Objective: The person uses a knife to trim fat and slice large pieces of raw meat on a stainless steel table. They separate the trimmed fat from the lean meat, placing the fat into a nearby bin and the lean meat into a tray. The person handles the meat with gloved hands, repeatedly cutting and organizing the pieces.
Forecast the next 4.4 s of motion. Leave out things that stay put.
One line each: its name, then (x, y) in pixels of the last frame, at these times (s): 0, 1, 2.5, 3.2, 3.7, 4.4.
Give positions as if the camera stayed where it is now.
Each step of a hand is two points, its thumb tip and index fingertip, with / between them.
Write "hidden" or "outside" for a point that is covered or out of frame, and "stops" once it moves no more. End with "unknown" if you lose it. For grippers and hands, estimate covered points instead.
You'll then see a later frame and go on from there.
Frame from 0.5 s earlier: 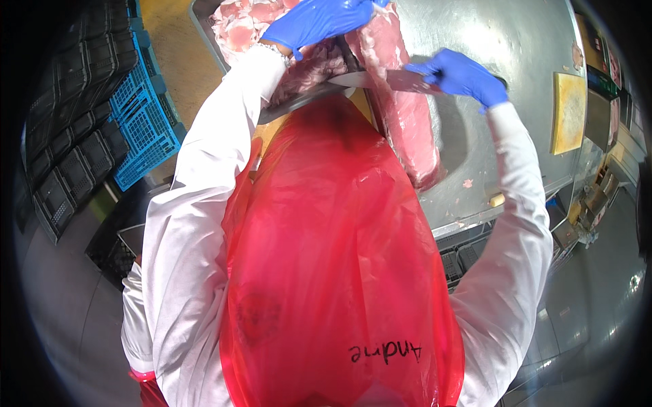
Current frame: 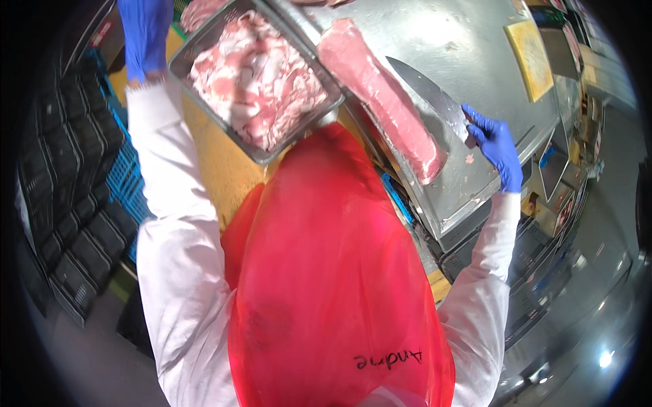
large butcher knife: (440, 102) (440, 135) (419, 88) (443, 164) (424, 216) (432, 240)
long pork loin: (382, 99) (429, 93) (414, 96) (431, 125) stops
half piece of pork loin: hidden hidden hidden (372, 59) (364, 92) (582, 275)
right hand: (467, 126)/(461, 106) (427, 174)/(446, 158) (396, 122)/(413, 110) (418, 196)/(432, 189) (402, 228)/(412, 226) (412, 248)/(424, 248)

